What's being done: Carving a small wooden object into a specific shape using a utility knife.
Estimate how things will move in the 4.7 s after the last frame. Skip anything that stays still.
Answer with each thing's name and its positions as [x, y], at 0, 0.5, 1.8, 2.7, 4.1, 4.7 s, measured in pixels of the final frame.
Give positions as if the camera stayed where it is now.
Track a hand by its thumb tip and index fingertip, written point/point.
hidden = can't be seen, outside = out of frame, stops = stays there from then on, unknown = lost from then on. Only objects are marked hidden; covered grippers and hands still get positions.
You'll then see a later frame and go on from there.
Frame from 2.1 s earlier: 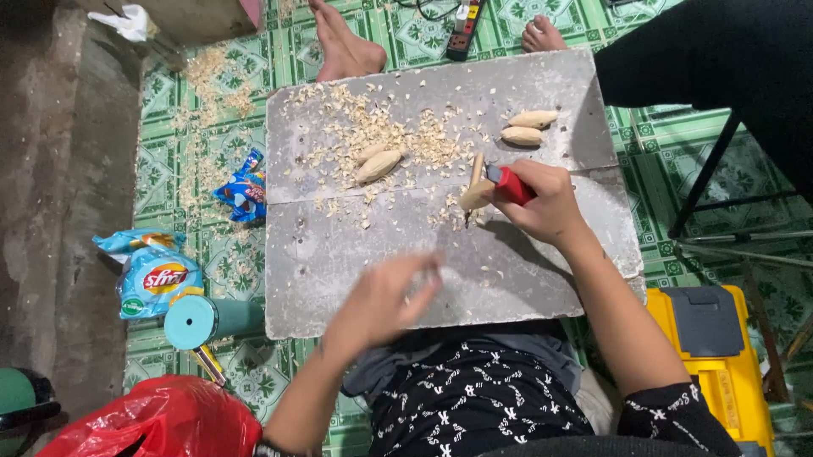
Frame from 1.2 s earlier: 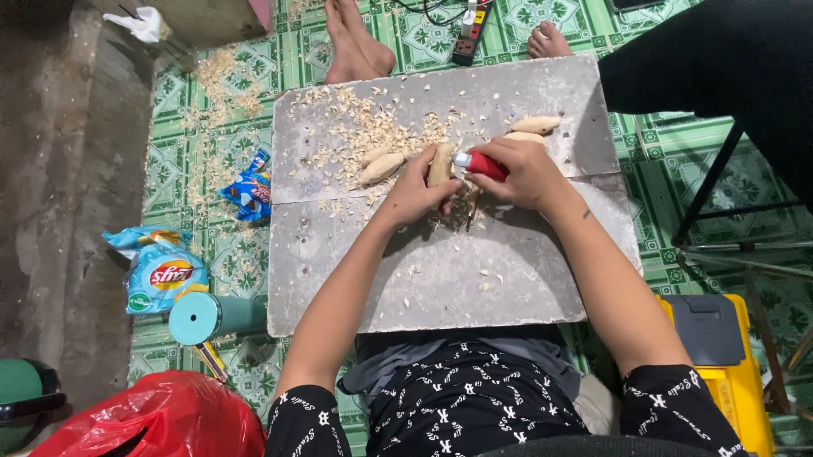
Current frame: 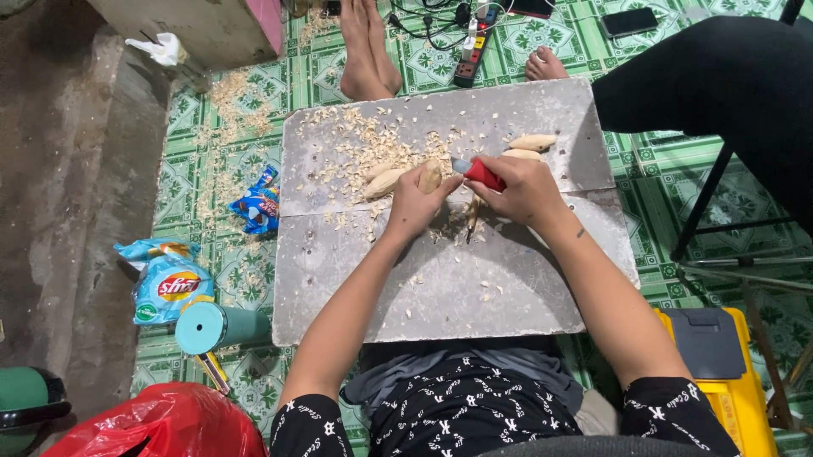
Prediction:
red utility knife: [483, 174] [478, 190] stops
left hand: [464, 182]/[435, 194] [474, 199]/[453, 190] [460, 196]/[458, 172] [470, 195]/[444, 193] [466, 190]/[446, 184] [465, 188]/[443, 188]
right hand: [472, 184]/[477, 161] [473, 201]/[468, 177] [468, 197]/[472, 177] stops

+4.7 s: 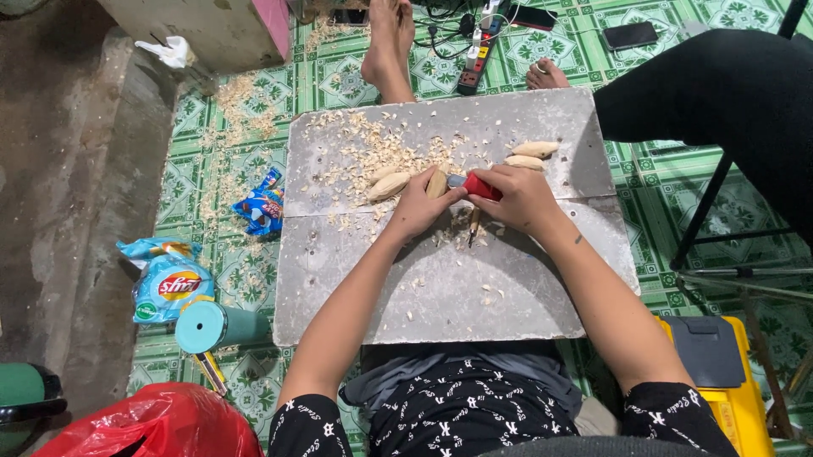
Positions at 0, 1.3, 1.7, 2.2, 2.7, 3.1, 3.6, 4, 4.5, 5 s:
left hand: [467, 190]/[445, 191] [469, 191]/[451, 195] [454, 179]/[446, 199] [456, 186]/[452, 190] [468, 200]/[455, 188] [471, 198]/[442, 196] [464, 187]/[440, 189] [469, 200]/[447, 192] stops

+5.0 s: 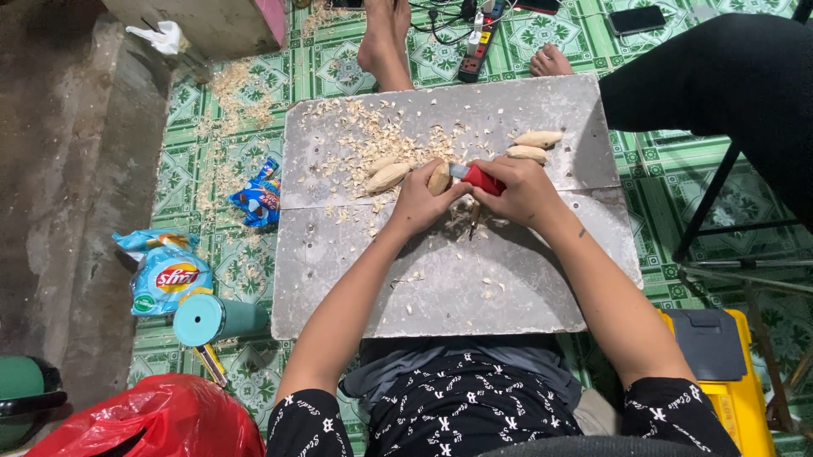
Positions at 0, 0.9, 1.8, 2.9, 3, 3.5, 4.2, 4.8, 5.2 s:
left hand: [473, 188]/[448, 188] [472, 193]/[454, 177] [477, 189]/[451, 180] [469, 191]/[459, 156] [469, 193]/[459, 156] [467, 187]/[461, 145] [474, 203]/[454, 190] [475, 205]/[452, 195] [479, 192]/[444, 193]

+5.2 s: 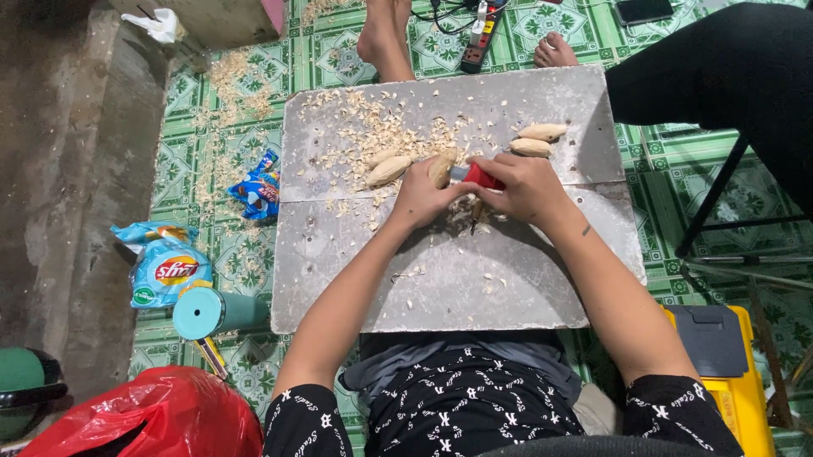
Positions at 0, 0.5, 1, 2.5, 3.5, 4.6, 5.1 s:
red utility knife: [481, 178] [482, 177] [482, 187] [489, 176] [477, 179] [490, 149] [479, 182]
small tapered wooden piece: [441, 169] [439, 165] [449, 174] [429, 160] [409, 153] [435, 160] [440, 168]
left hand: [483, 187]/[447, 187] [477, 187]/[449, 180] [485, 202]/[465, 180] [461, 168]/[453, 165] [432, 146]/[431, 150] [462, 173]/[447, 162] [476, 184]/[451, 181]
right hand: [472, 186]/[473, 162] [475, 190]/[471, 163] [480, 199]/[471, 174] [483, 185]/[470, 174] [491, 195]/[464, 149] [484, 163]/[482, 136] [477, 196]/[470, 170]

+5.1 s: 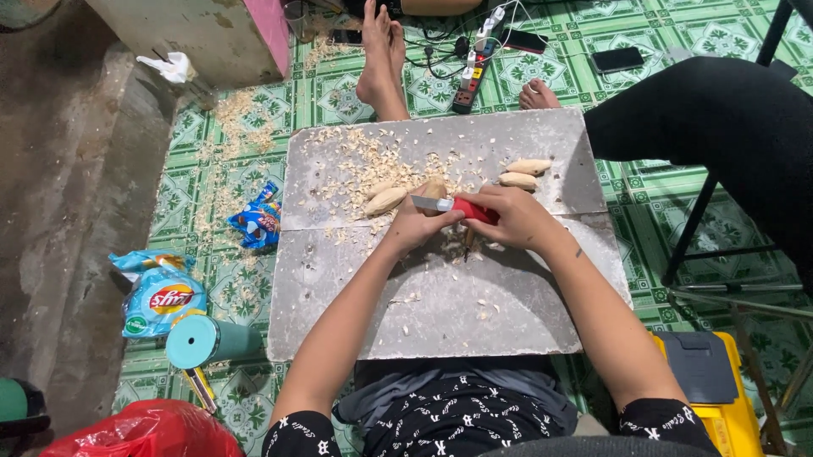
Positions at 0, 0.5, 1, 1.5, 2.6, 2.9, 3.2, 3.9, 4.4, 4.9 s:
red utility knife: [469, 208] [469, 210] [472, 201] [471, 209] [472, 191] [470, 196] [464, 210] [475, 188] stops
left hand: [467, 211]/[443, 207] [470, 215]/[445, 208] [466, 209]/[440, 205] [469, 216]/[452, 203] [463, 191]/[432, 203] [461, 199]/[435, 195] [466, 213]/[449, 198] [458, 201]/[432, 209] [457, 202]/[437, 193] [429, 180]/[443, 190]
right hand: [468, 221]/[460, 198] [465, 222]/[453, 192] [467, 215]/[458, 185] [467, 221]/[458, 193] [467, 204]/[464, 174] [467, 210]/[462, 180] [461, 223]/[451, 196] [471, 203]/[465, 171] stops

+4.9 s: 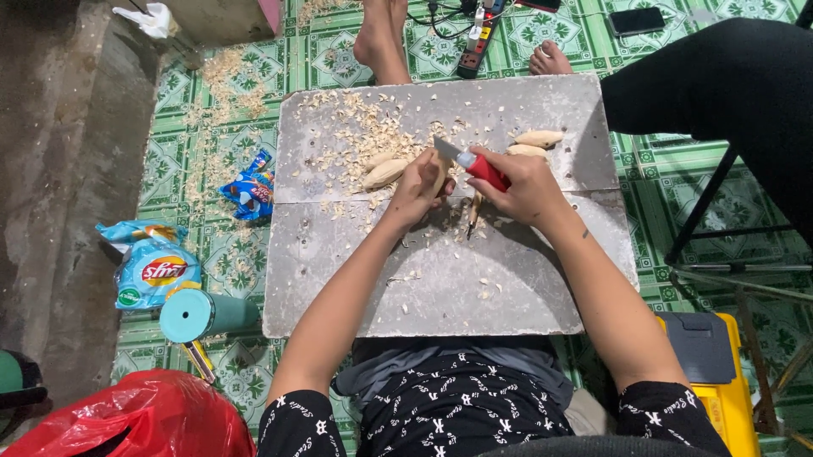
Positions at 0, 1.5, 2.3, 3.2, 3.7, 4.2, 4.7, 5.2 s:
red utility knife: [481, 169] [476, 185] [491, 157] [485, 165] [481, 173] [474, 181] [476, 177] [479, 177]
left hand: [435, 154]/[450, 166] [477, 192]/[446, 186] [457, 173]/[447, 149] [452, 161]/[440, 143] [458, 177]/[453, 170] [475, 190]/[442, 156] [473, 181]/[449, 177] [476, 185]/[442, 184]
right hand: [475, 182]/[474, 150] [475, 198]/[467, 170] [482, 170]/[482, 141] [477, 180]/[477, 155] [473, 187]/[471, 159] [473, 196]/[464, 166] [473, 192]/[468, 163] [474, 189]/[471, 160]

